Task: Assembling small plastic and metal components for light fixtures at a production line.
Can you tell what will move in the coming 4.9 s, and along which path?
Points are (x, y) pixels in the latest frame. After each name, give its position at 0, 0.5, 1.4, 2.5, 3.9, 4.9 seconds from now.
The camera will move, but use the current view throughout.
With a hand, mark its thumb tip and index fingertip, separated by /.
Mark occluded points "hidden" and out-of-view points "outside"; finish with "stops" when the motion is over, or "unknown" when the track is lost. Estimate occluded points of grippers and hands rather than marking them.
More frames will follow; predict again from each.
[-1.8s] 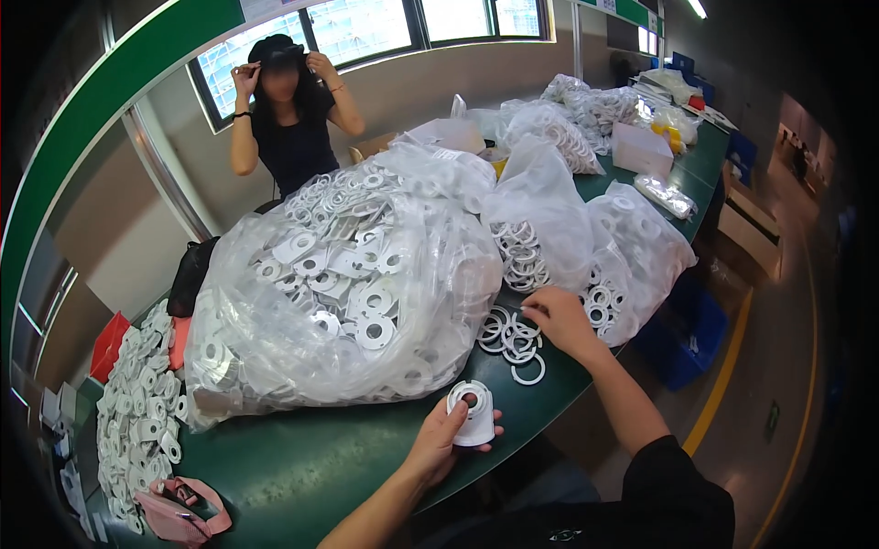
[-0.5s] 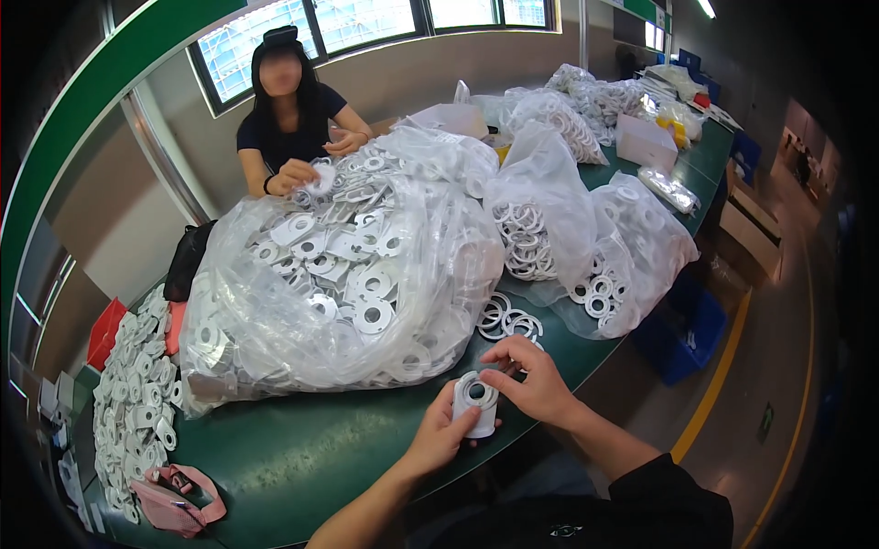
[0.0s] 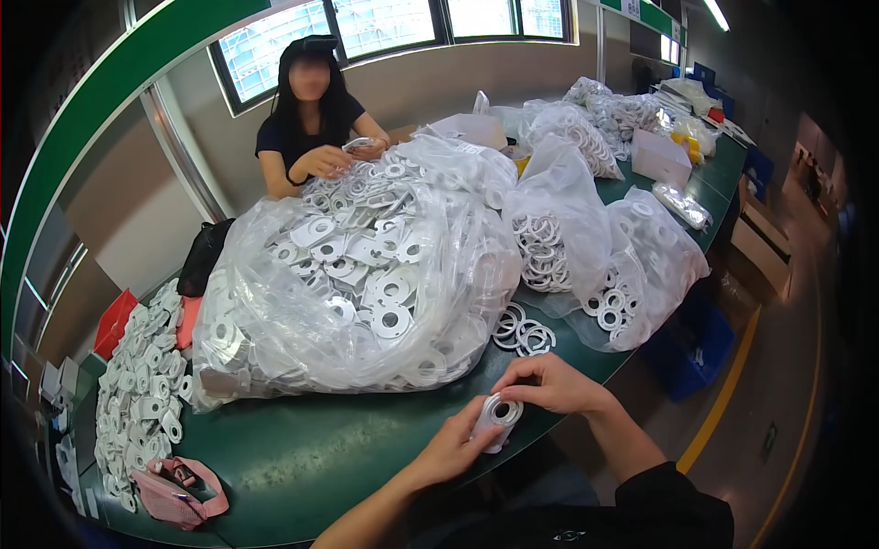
white plastic plate with round hole: (497, 420) (493, 435) (488, 420) (471, 389) hidden hidden
white C-shaped clip ring: (504, 409) (500, 426) (480, 420) hidden hidden hidden
left hand: (501, 425)/(506, 407) (489, 414)/(487, 423) (470, 401)/(465, 416) (459, 407)/(450, 395) (396, 291)/(387, 287) (482, 388)/(508, 383)
right hand: (506, 398)/(499, 395) (499, 402)/(499, 404) (488, 402)/(484, 399) (510, 374)/(501, 383) (491, 391)/(481, 395) (548, 363)/(545, 366)

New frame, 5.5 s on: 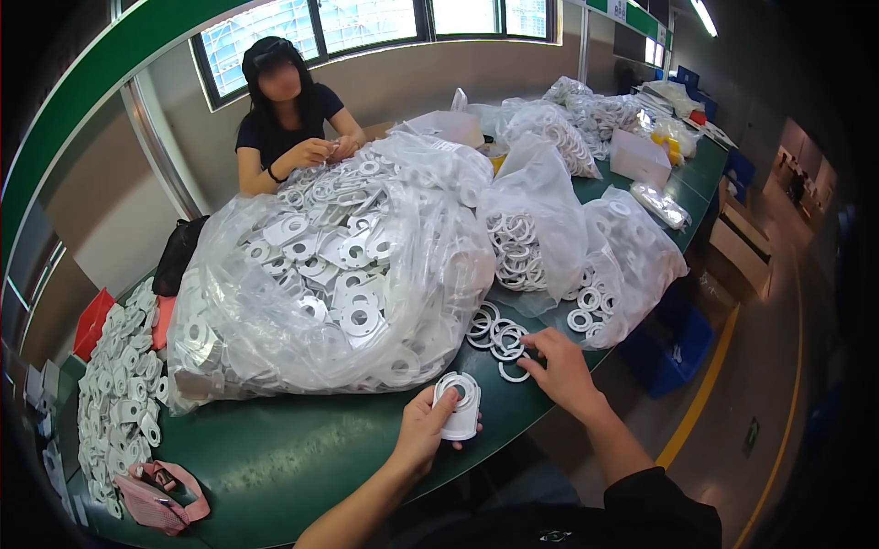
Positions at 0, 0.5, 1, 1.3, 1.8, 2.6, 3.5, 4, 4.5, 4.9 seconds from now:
white plastic plate with round hole: (459, 408) (467, 396) (464, 399) (464, 403) (471, 419) (479, 395) (471, 384) (473, 379) (142, 311) hidden
white C-shaped clip ring: (515, 368) (547, 326) (466, 383) (465, 388) (480, 408) (469, 389) (467, 370) hidden hidden hidden
left hand: (455, 390)/(467, 392) (469, 408)/(463, 379) (470, 410)/(463, 379) (468, 406)/(464, 382) (477, 414)/(473, 398) (462, 397)/(460, 387) (477, 405)/(456, 385) (471, 405)/(457, 383) (139, 335)/(146, 341) (91, 332)/(84, 339)
right hand: (528, 359)/(529, 345) (554, 327)/(553, 318) (479, 376)/(482, 375) (477, 384)/(483, 380) (484, 391)/(480, 391) (487, 376)/(476, 377) (485, 370)/(483, 372) (477, 385)/(477, 368) (497, 363)/(486, 364) (477, 376)/(470, 371)

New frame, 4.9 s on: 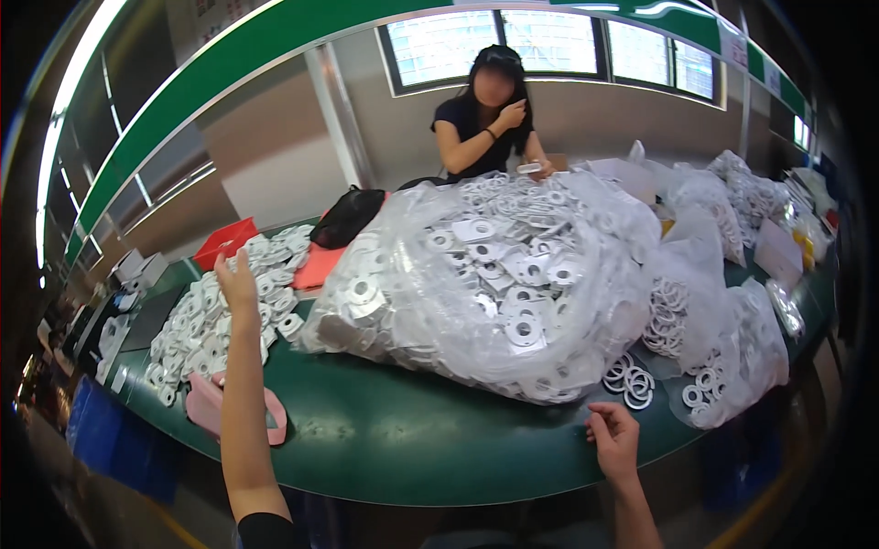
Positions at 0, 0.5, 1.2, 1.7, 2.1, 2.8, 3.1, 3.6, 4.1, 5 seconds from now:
white plastic plate with round hole: hidden hidden (467, 236) (590, 434) (580, 440) (576, 433) (580, 431) (583, 429) (583, 431) (583, 439)
white round plastic ring: hidden hidden (688, 397) (680, 396) (587, 425) (581, 419) (583, 418) (587, 418) (586, 420) hidden
white C-shaped clip ring: hidden hidden hidden hidden hidden (636, 387) (639, 384) (611, 397) (590, 417) (594, 432)
left hand: (241, 247)/(226, 250) (474, 273)/(467, 268) (457, 233)/(456, 237) (581, 405)/(604, 415) (582, 423)/(599, 426) (579, 423)/(590, 422) (583, 437)/(594, 420) (580, 445)/(594, 417) (578, 446)/(594, 419) (583, 447)/(592, 425)
right hand: (595, 416)/(591, 409) (589, 423)/(586, 416) (679, 401)/(687, 388) (681, 398)/(685, 389) (603, 425)/(605, 415) (648, 379)/(653, 374) (649, 379)/(653, 375) (626, 409)/(622, 400) (609, 438)/(603, 432) (600, 418)/(593, 415)

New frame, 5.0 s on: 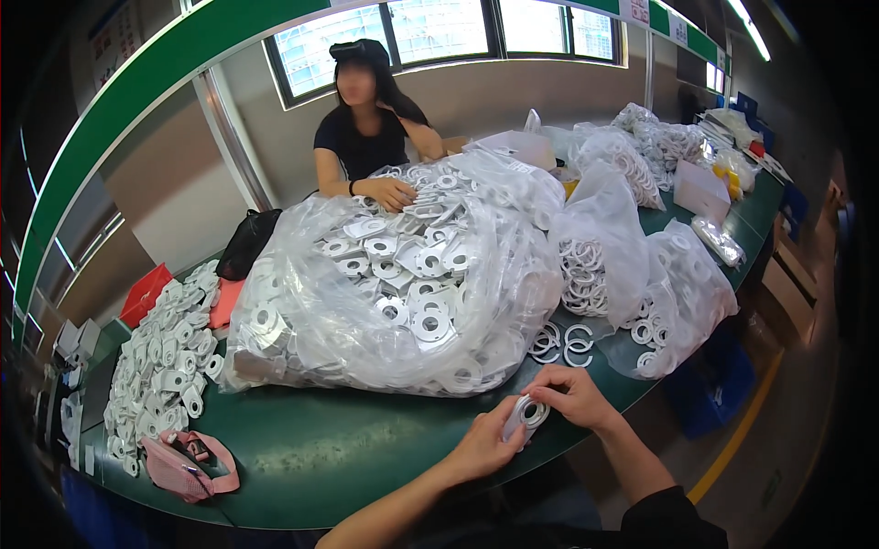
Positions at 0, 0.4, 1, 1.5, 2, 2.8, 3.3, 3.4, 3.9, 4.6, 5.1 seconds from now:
white plastic plate with round hole: (523, 419) (527, 429) (520, 401) (524, 415) (527, 419) (524, 400) (522, 405) (537, 403) (523, 403) hidden hidden
white C-shaped clip ring: (533, 409) (533, 421) (512, 398) (517, 415) (518, 419) (519, 391) hidden hidden hidden hidden hidden
left hand: (526, 426)/(529, 402) (520, 412)/(515, 420) (515, 408)/(510, 398) (508, 412)/(508, 417) (510, 407)/(501, 418) (524, 416)/(515, 391) (526, 424)/(520, 386) (534, 423)/(527, 382) (515, 422)/(512, 405) (130, 373)/(139, 381) (374, 337)/(374, 318)
right hand: (535, 394)/(527, 393) (529, 405)/(531, 403) (529, 395)/(520, 388) (529, 408)/(525, 403) (528, 407)/(529, 403) (528, 410)/(530, 390) (528, 391)/(532, 388) (529, 398)/(538, 388) (546, 379)/(536, 376) (533, 392)/(527, 391) (527, 401)/(520, 396)

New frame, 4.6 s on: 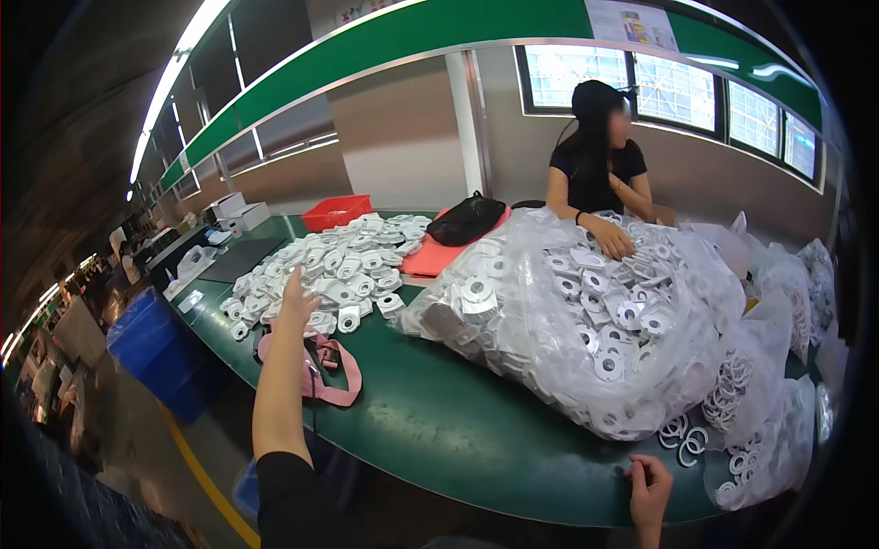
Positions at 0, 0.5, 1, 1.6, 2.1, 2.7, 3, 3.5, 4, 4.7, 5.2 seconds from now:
white plastic plate with round hole: hidden hidden hidden (620, 478) (607, 485) (615, 479) (623, 477) (619, 474) (617, 481) (622, 481) (608, 495)
white round plastic ring: hidden hidden hidden (727, 457) (623, 472) (625, 467) (630, 467) (628, 465) hidden hidden hidden
white C-shaped clip ring: hidden hidden hidden (695, 436) (695, 436) (693, 434) (708, 435) (643, 464) (635, 469) (634, 477) (619, 490)
left hand: (296, 265)/(298, 276) (567, 349)/(576, 334) (595, 311)/(590, 303) (625, 469)/(624, 461) (617, 464)/(626, 467) (625, 467)/(631, 469) (624, 487)/(633, 466) (612, 492)/(632, 460) (613, 492)/(632, 469) (621, 488)/(632, 471) (620, 476)/(617, 477)
right hand: (638, 464)/(633, 461) (630, 468)/(628, 461) (648, 464)/(648, 455) (721, 465)/(731, 453) (615, 488)/(635, 455) (690, 457)/(694, 455) (710, 450)/(709, 446) (654, 467)/(656, 451) (640, 469)/(639, 455) (643, 466)/(640, 460) (629, 475)/(626, 474)

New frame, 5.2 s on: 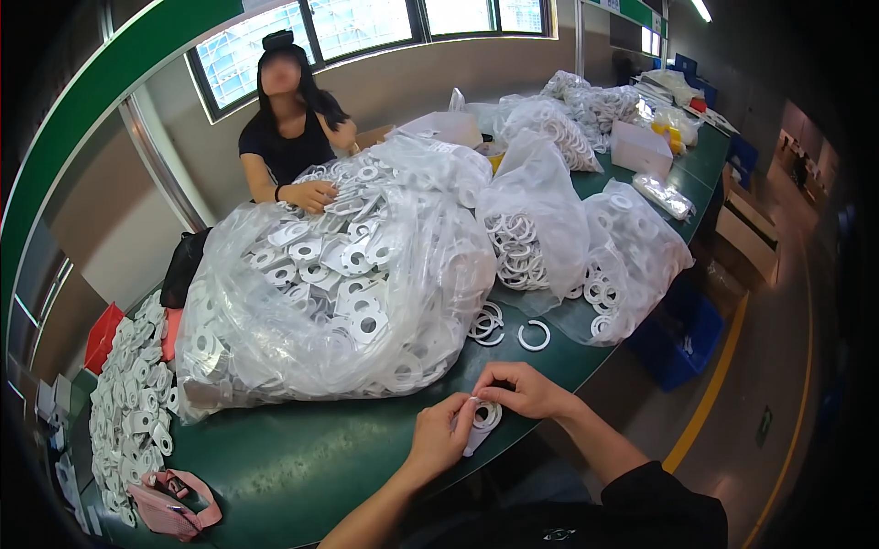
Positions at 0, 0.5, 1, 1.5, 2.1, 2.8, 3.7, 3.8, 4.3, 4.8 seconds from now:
white plastic plate with round hole: (481, 424) (477, 428) (475, 425) (481, 400) (482, 402) (477, 388) (315, 362) (145, 335) hidden hidden
white C-shaped clip ring: (486, 414) (483, 417) (480, 414) (477, 386) (475, 402) (470, 382) hidden hidden hidden hidden
left hand: (474, 403)/(475, 403) (469, 405)/(471, 412) (454, 391)/(468, 408) (460, 391)/(463, 393) (462, 395)/(466, 403) (484, 403)/(464, 378) (338, 382)/(324, 362) (149, 343)/(142, 340) (121, 380)/(103, 379) (309, 307)/(303, 307)
right hand: (482, 396)/(479, 396) (476, 400)/(480, 395) (478, 397)/(476, 397) (486, 368)/(470, 370) (482, 389)/(474, 385) (484, 375)/(486, 376) (499, 352)/(486, 361) (488, 362)/(481, 364) (475, 378)/(470, 376) (473, 385)/(467, 381)

